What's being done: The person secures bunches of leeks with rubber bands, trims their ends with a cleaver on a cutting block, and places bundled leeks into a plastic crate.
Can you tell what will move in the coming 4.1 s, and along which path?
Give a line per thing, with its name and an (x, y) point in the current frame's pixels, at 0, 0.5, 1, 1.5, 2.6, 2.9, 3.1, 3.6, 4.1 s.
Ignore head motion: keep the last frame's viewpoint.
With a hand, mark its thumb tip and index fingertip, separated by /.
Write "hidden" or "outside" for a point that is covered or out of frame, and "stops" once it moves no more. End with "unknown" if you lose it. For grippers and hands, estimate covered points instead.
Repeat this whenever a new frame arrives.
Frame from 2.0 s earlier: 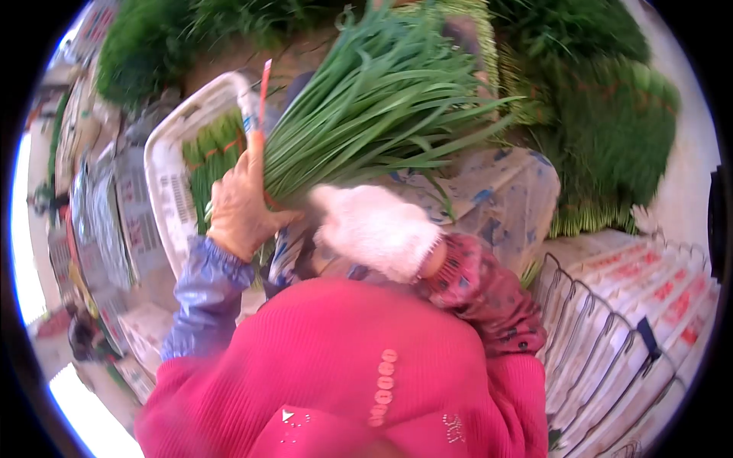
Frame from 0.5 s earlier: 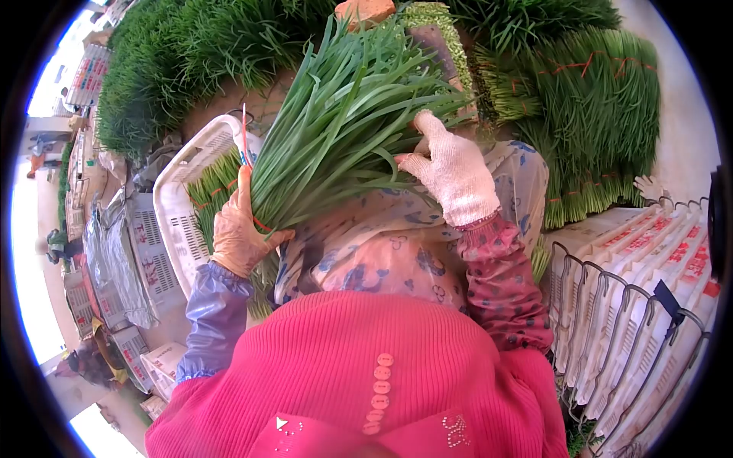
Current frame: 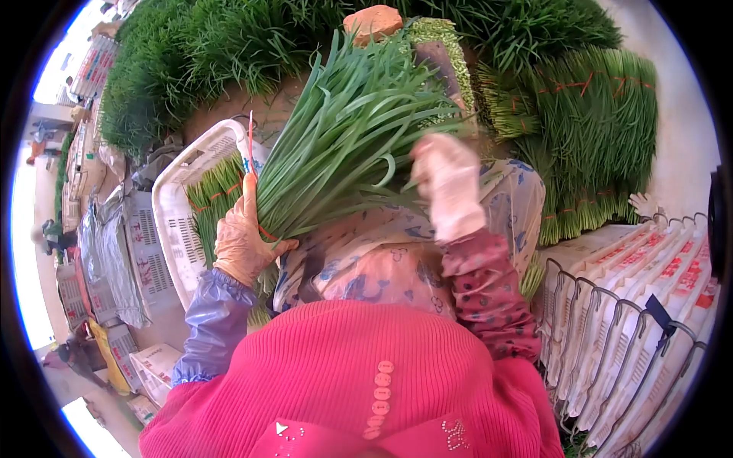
banded bunch of green leeks: (334, 147) (340, 159) (324, 169) (333, 172) (326, 181) (355, 152) (327, 167) (350, 158) (332, 162)
left hand: (290, 246)/(247, 172) (293, 251)/(247, 177) (286, 254)/(248, 181) (295, 255)/(265, 181) (291, 249)/(265, 182) (288, 251)/(259, 188) (286, 254)/(242, 189) (323, 165)/(301, 104) (310, 131)/(308, 122)
right hand: (424, 144)/(422, 139) (454, 125)/(459, 110) (373, 146)/(389, 136) (376, 139)/(384, 136) (359, 164)/(358, 153) (298, 210)/(291, 190) (354, 207)/(355, 193) (338, 214)/(338, 205) (353, 237)/(354, 183)

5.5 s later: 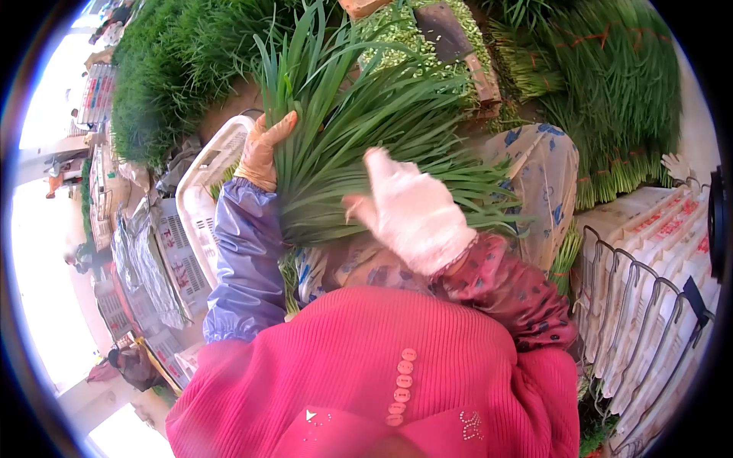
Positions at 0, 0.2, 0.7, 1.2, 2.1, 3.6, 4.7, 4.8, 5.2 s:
banded bunch of green leeks: (338, 155) (341, 157) (342, 158) (341, 157) (338, 153) (297, 145) (314, 140) (315, 131) (313, 132)
left hand: (288, 116)/(299, 107) (295, 118)/(300, 106) (300, 117)/(306, 106) (305, 114)/(308, 106) (303, 114)/(303, 107) (278, 104)/(266, 94) (290, 102)/(271, 94) (290, 96)/(274, 88) (289, 110)/(277, 96)
right hand: (356, 206)/(381, 162) (392, 154)/(408, 136) (383, 160)/(405, 131) (374, 160)/(391, 147) (381, 154)/(383, 139) (325, 190)/(321, 177) (404, 188)/(411, 179) (379, 170)/(390, 158) (373, 205)/(371, 194)

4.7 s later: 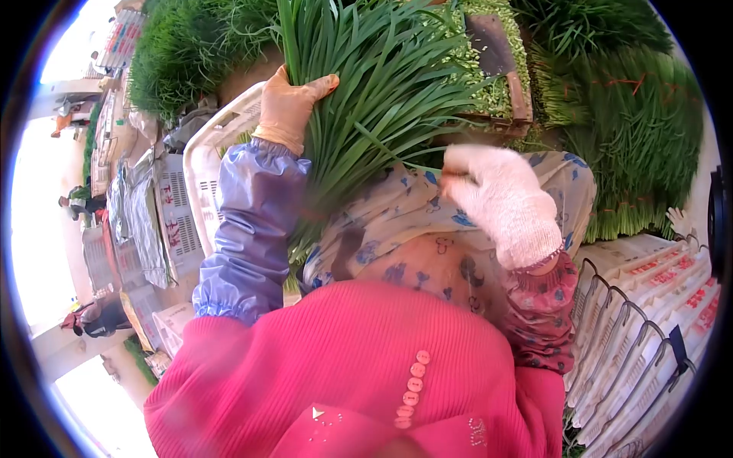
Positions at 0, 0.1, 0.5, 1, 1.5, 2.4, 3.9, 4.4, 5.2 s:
banded bunch of green leeks: (353, 120) (356, 111) (353, 111) (357, 115) (353, 112) (345, 99) (354, 110) (359, 114) (420, 165)
left hand: (338, 76)/(317, 64) (340, 69)/(322, 58) (334, 83)/(323, 67) (340, 79)/(335, 66) (317, 79)/(321, 67) (307, 69)/(335, 68) (315, 74)/(339, 71) (318, 75)/(336, 69) (350, 156)/(358, 72)
right hand: (443, 188)/(449, 179) (424, 164)/(435, 155) (405, 197)/(403, 187) (382, 220)/(377, 209) (369, 175)/(392, 140) (350, 140)/(365, 93) (395, 47)/(407, 28) (480, 44)/(495, 41) (565, 133)/(554, 120)

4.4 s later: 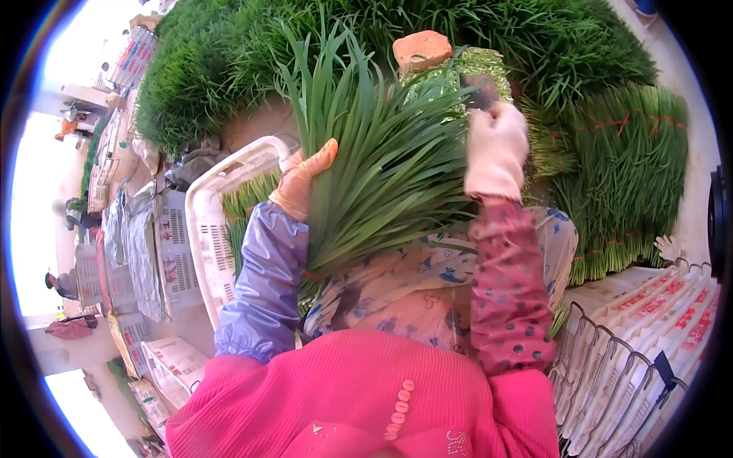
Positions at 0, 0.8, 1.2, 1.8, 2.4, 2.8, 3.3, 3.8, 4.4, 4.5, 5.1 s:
banded bunch of green leeks: (361, 183) (415, 229) (429, 224) (401, 222) (384, 231) (388, 233) (379, 228) (379, 226) (380, 226) (381, 228) (392, 231)
left hand: (325, 145)/(341, 137) (355, 230)/(363, 149) (420, 176)/(413, 168) (392, 160)/(392, 158) (391, 158)/(403, 162) (400, 199)/(402, 161) (385, 184)/(390, 168) (370, 177)/(372, 163) (376, 180)/(378, 167) (377, 180)/(379, 167) (385, 189)/(383, 171)
right hand: (474, 117)/(487, 113) (550, 193)/(540, 181) (559, 176)/(554, 172) (421, 281)/(436, 241) (424, 264)/(393, 214) (424, 275)/(410, 224) (396, 259)/(401, 211) (397, 281)/(402, 233) (409, 224)/(419, 209) (409, 220)/(417, 208) (410, 224)/(414, 216)

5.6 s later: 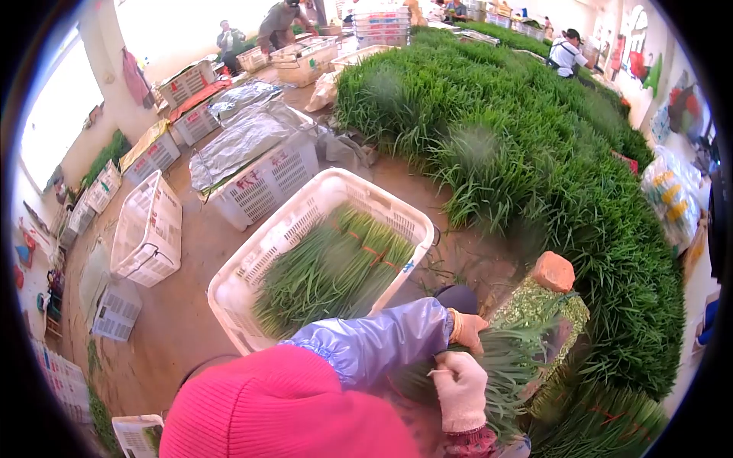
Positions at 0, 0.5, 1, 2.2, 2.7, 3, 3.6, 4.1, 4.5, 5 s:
banded bunch of green leeks: (487, 361) (451, 381) (439, 399) (451, 320) (409, 324) (414, 328) (409, 325) (409, 326) (411, 318) (356, 191)
left hand: (478, 356)/(486, 339) (487, 376)/(495, 363) (464, 397)/(502, 389) (367, 271)/(411, 234) (377, 276)/(403, 278) (384, 293)/(411, 291) (382, 284)/(406, 283) (390, 288)/(407, 286) (390, 280)/(411, 273) (333, 155)/(340, 129)
right hand: (441, 369)/(439, 365) (439, 411)/(440, 415) (455, 423)/(466, 405) (449, 374)/(471, 345) (418, 381)/(453, 354) (429, 392)/(457, 364) (428, 387)/(453, 363) (425, 390)/(455, 363) (434, 400)/(458, 378) (447, 404)/(459, 394)

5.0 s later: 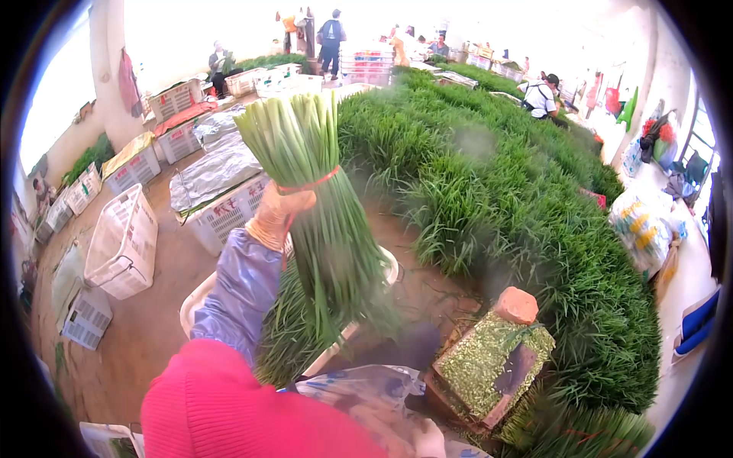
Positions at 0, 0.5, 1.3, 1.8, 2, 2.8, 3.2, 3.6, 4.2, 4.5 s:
banded bunch of green leeks: (326, 229) (394, 289) (490, 336) (471, 323) (469, 320) (465, 318) (470, 322) (471, 321) (513, 333) (508, 331)
cleaver with wooden handle: (515, 371) (515, 371) (523, 371) (537, 366) (537, 373) (527, 376) (525, 365) (528, 361) (530, 375) (530, 375)
left hand: (308, 196)/(316, 172) (412, 277)/(430, 251) (483, 367)/(524, 324) (486, 370)/(509, 342) (487, 369)/(504, 345) (487, 369)/(503, 346) (486, 365)/(499, 349) (482, 363)/(510, 337) (533, 332)/(556, 246) (484, 327)/(509, 279)
right hand: (413, 430)/(425, 421) (436, 427)/(445, 421) (500, 397)/(510, 396) (510, 392)/(514, 395) (509, 399)/(511, 405) (504, 403)/(507, 408) (507, 388)/(507, 392) (505, 386)/(512, 388) (471, 365)/(529, 342) (490, 360)/(525, 337)

